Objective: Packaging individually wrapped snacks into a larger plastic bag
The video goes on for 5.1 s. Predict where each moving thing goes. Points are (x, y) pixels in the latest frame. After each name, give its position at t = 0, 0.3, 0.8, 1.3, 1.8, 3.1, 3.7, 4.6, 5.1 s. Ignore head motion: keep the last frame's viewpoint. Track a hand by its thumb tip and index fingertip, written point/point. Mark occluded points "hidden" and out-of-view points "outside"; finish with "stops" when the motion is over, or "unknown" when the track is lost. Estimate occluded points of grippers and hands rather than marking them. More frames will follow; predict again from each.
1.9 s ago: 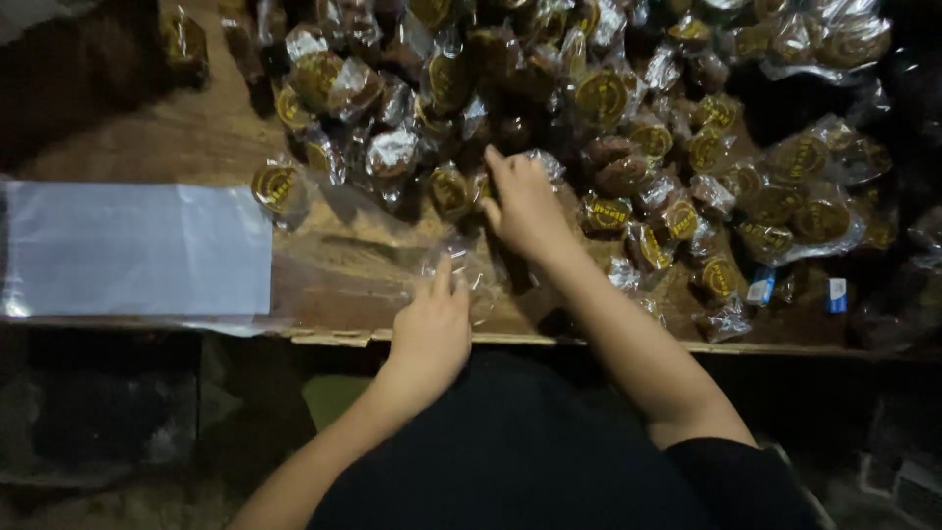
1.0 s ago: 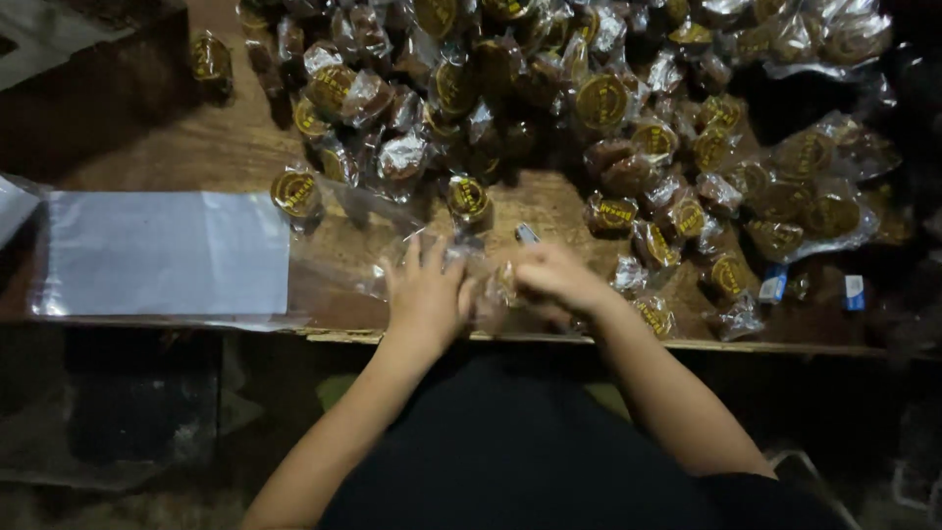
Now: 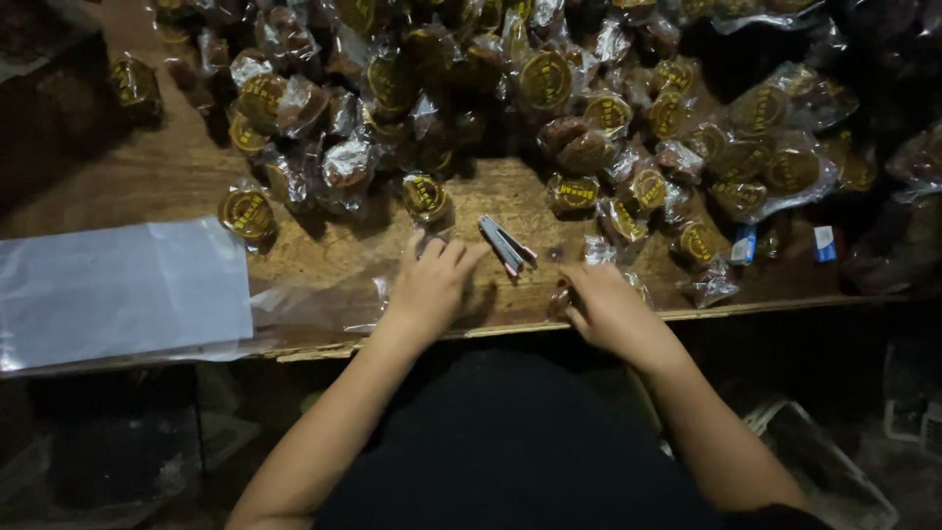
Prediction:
clear plastic bag: (368, 294) (372, 285) (402, 285) (393, 286) (405, 284) (398, 281) (397, 287) (426, 289) (440, 294)
wrapped round brown snack: hidden hidden (411, 269) (412, 268) (413, 265) (409, 261) (410, 270) (384, 244) (372, 231)
wrapped round brown snack: (568, 299) (600, 259) (616, 252) (570, 244) (570, 251) (567, 252) (490, 302) hidden hidden
left hand: (467, 276)/(481, 257) (459, 268)/(465, 236) (497, 289)/(505, 269) (481, 312)/(482, 290) (475, 328)/(459, 313) (471, 282)/(469, 288) (450, 306)/(452, 267) (414, 252)/(400, 210) (440, 268)/(421, 221)
right hand: (570, 313)/(560, 272) (596, 264)/(596, 233) (613, 250)/(619, 220) (563, 269)/(557, 225) (558, 269)/(564, 235) (555, 269)/(563, 238) (477, 294)/(463, 288) (421, 277)/(431, 235) (435, 297)/(444, 290)

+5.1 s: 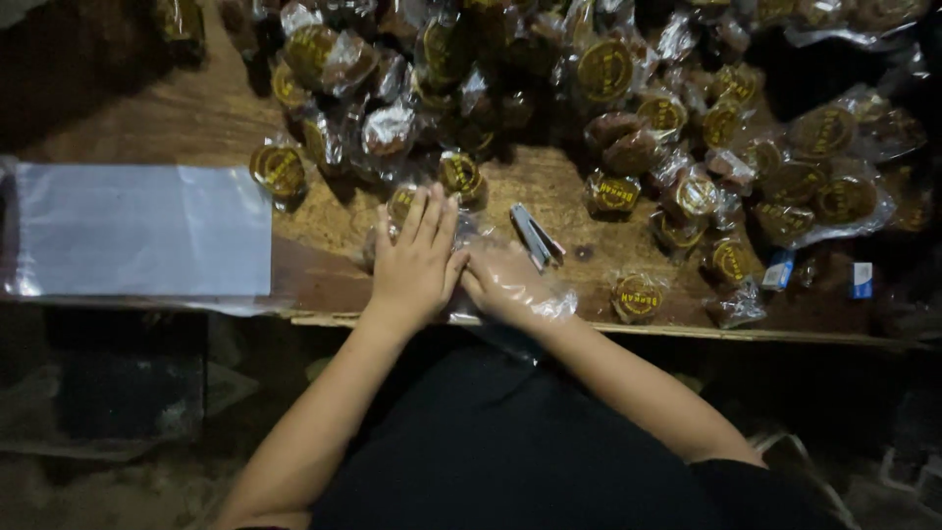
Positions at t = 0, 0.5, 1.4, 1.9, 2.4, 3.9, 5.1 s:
clear plastic bag: (464, 277) (442, 261) (394, 241) (389, 238) (391, 234) (414, 249) (413, 240)
wrapped round brown snack: hidden hidden (334, 240) (333, 238) (331, 236) (342, 244) (350, 249)
wrapped round brown snack: (405, 203) (384, 200) (346, 195) (347, 193) (342, 194) (356, 202) (357, 206)
wrapped round brown snack: (614, 194) (608, 202) (601, 227) (487, 285) (440, 249) (431, 275) hidden
wrapped round brown snack: hidden hidden (643, 187) (643, 187) (643, 187) (665, 176) (501, 255)
left hand: (468, 251)/(455, 199) (447, 265)/(448, 213) (477, 291)/(484, 284) (445, 296)/(469, 245) (473, 306)/(493, 266) (527, 323)/(540, 286) (483, 279)/(500, 233)
right hand: (458, 279)/(467, 273) (596, 225)/(634, 144) (600, 253)/(598, 194) (483, 279)/(466, 253) (430, 263)/(452, 216) (645, 181)/(674, 169) (486, 261)/(505, 212)

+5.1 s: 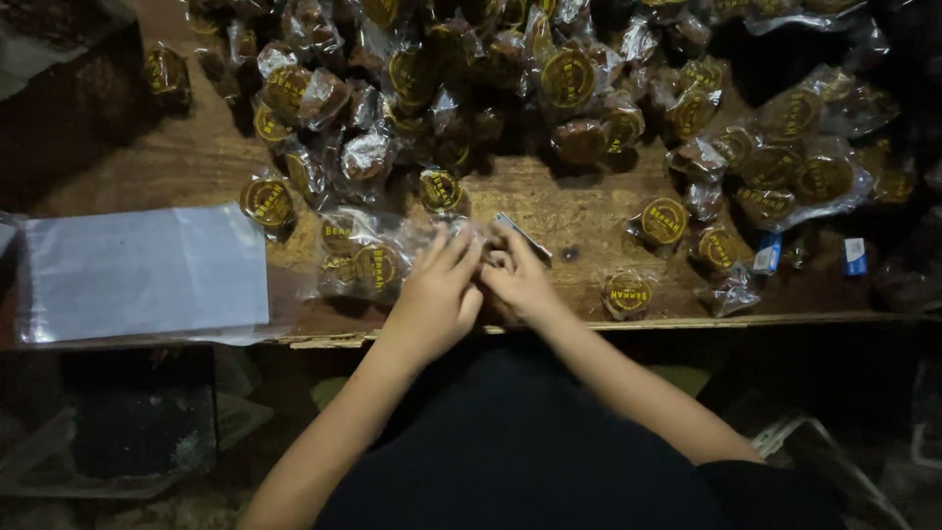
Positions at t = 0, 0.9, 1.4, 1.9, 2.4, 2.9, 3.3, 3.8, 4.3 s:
clear plastic bag: (400, 258) (397, 259) (400, 257) (396, 256) (382, 280) (460, 255) (452, 292) (446, 306) (470, 280)
wrapped round brown snack: (339, 272) (323, 266) (324, 259) (321, 259) hidden hidden hidden hidden hidden
wrapped round brown snack: (377, 268) (354, 261) (354, 256) (352, 252) hidden hidden hidden hidden hidden
wrapped round brown snack: (483, 265) (391, 222) (393, 229) (394, 235) hidden hidden hidden hidden hidden
left hand: (470, 289)/(482, 243) (428, 308)/(420, 229) (430, 301)/(427, 231) (454, 313)/(428, 243) (378, 285)/(357, 285) (411, 257)/(365, 269) (458, 315)/(459, 295) (469, 328)/(457, 319) (443, 298)/(462, 262)
right hand: (475, 271)/(490, 222) (448, 293)/(420, 266) (433, 307)/(422, 296) (505, 302)/(487, 284) (472, 298)/(464, 261) (476, 277)/(467, 269) (475, 322)/(460, 320) (470, 322)/(462, 307) (521, 236)/(538, 226)

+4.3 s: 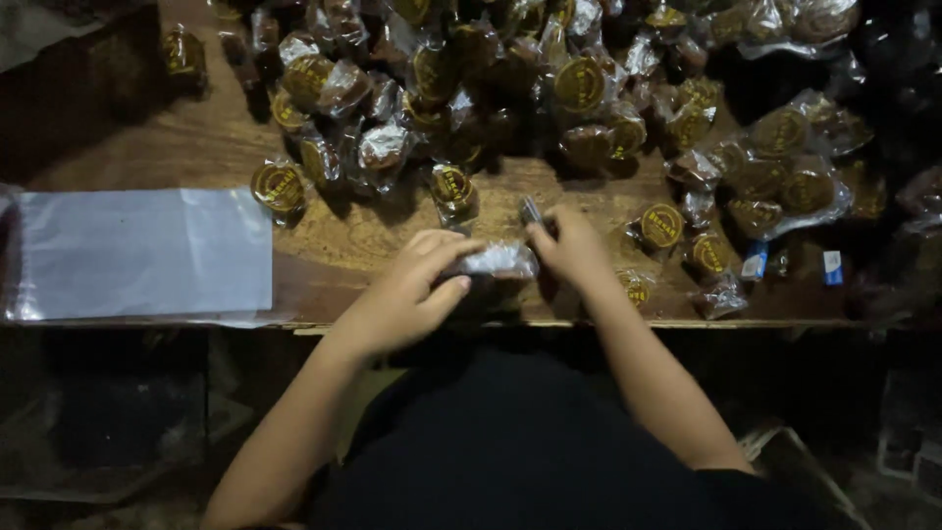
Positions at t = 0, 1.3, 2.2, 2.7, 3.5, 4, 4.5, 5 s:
clear plastic bag: (489, 265) (512, 251) hidden hidden hidden hidden hidden hidden
small metal stapler: (536, 221) (575, 239) (564, 200) stops
left hand: (462, 282)/(481, 247) (525, 292)/(496, 204) (497, 307)/(504, 282) (497, 305)/(500, 290) (464, 300)/(467, 284) (470, 307)/(471, 291) (433, 265)/(441, 250) (246, 255)/(241, 247)
right hand: (527, 235)/(543, 226) (543, 212)/(537, 224) unknown

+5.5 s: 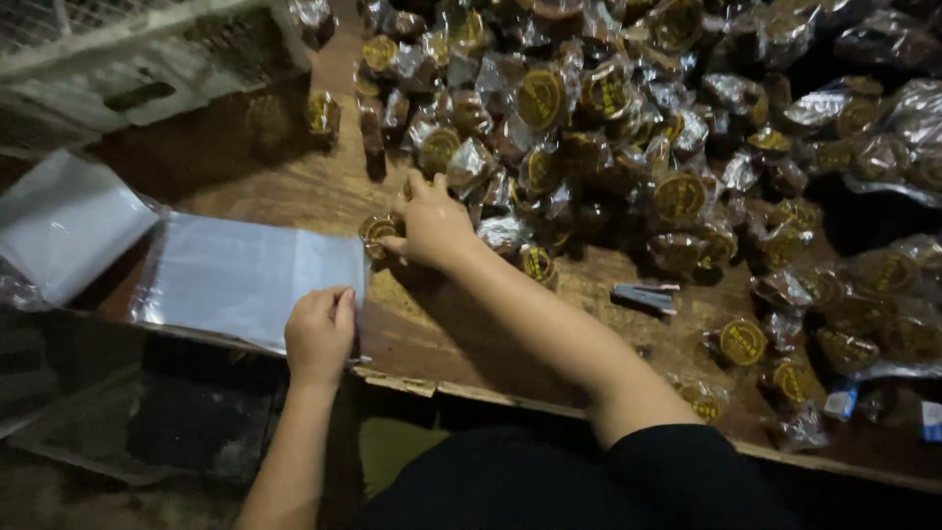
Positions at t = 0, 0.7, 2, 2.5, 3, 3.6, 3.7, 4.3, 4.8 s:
clear plastic bag: (253, 284) (259, 290) (418, 333) (448, 329) (451, 334) (436, 339) (439, 340) (454, 331) (456, 329)
wrapped round brown snack: hidden (634, 404) (634, 404) (637, 403) (661, 375) (584, 400) (572, 400) (575, 413) (578, 428)
wrapped round brown snack: hidden (597, 334) (597, 334) (597, 334) (597, 334) (597, 334) (597, 334) (603, 354) (567, 343)
wrapped round brown snack: hidden hidden (694, 296) (694, 296) (694, 296) (694, 296) (694, 296) (694, 296) (660, 324)
left hand: (349, 294)/(347, 297) (290, 306)/(282, 285) (513, 379)/(530, 318) (512, 381)/(513, 342) (508, 376)/(509, 343) (518, 376)/(527, 320) (520, 376)/(531, 310) (530, 332)/(533, 284) (530, 324)/(539, 308)
right hand: (385, 248)/(396, 213) (616, 315)/(611, 291) (509, 343)/(505, 319) (599, 384)/(611, 366) (630, 348)/(665, 318) (527, 338)/(524, 317) (521, 338)/(520, 307) (599, 366)/(613, 336) (649, 356)/(669, 304)

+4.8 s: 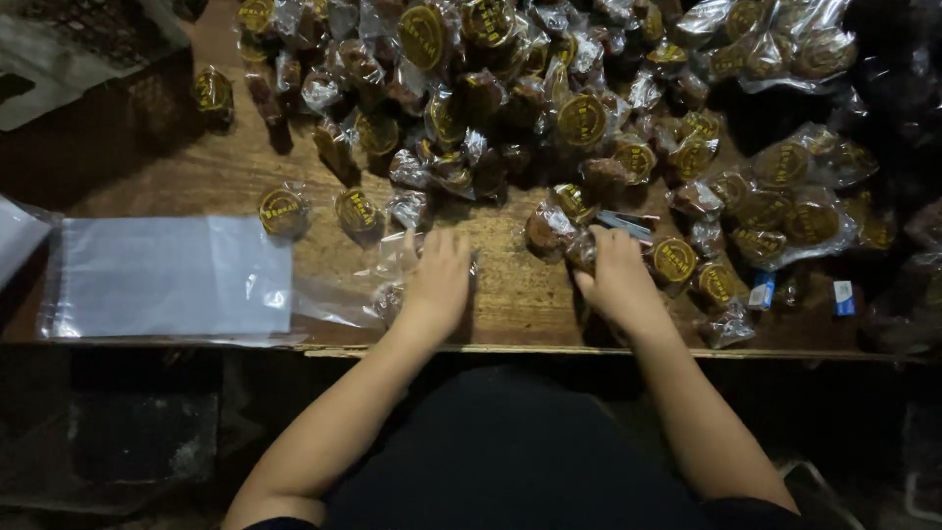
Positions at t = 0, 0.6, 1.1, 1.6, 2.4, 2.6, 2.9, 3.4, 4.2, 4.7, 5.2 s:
clear plastic bag: (383, 287) (378, 293) (410, 279) (435, 295) (425, 295) (429, 297) (405, 279) (397, 269) (402, 276) stops
wrapped round brown snack: (389, 302) (392, 303) (377, 279) hidden hidden hidden (333, 271) (336, 267) (333, 266) (341, 262) (341, 262)
wrapped round brown snack: (487, 278) (416, 264) (418, 261) hidden hidden hidden (360, 230) (361, 227) (359, 226) (368, 225) (368, 225)
wrapped round brown snack: (584, 249) (469, 289) (442, 287) (438, 292) hidden hidden hidden (381, 276) stops
wrapped round brown snack: (571, 202) (571, 202) (571, 202) (571, 202) (571, 202) (570, 198) (584, 199) (528, 274) (560, 284) (560, 289) (559, 296)
left hand: (460, 271)/(466, 255) (439, 310)/(444, 269) (487, 351)/(511, 301) (421, 268)/(406, 229) (443, 304)/(432, 248) (427, 306)/(421, 238) (429, 276)/(425, 246) (463, 320)/(481, 303) (466, 333)/(464, 320) unknown
right hand: (581, 282)/(591, 229) (457, 283)/(454, 264) (455, 310)/(453, 279) (439, 300)/(431, 269) (483, 325)/(466, 302) (568, 216)/(577, 186) (572, 209)/(580, 187) (528, 292)/(515, 251) (566, 299)/(546, 254) (566, 295)/(555, 256) (561, 307)/(549, 269)

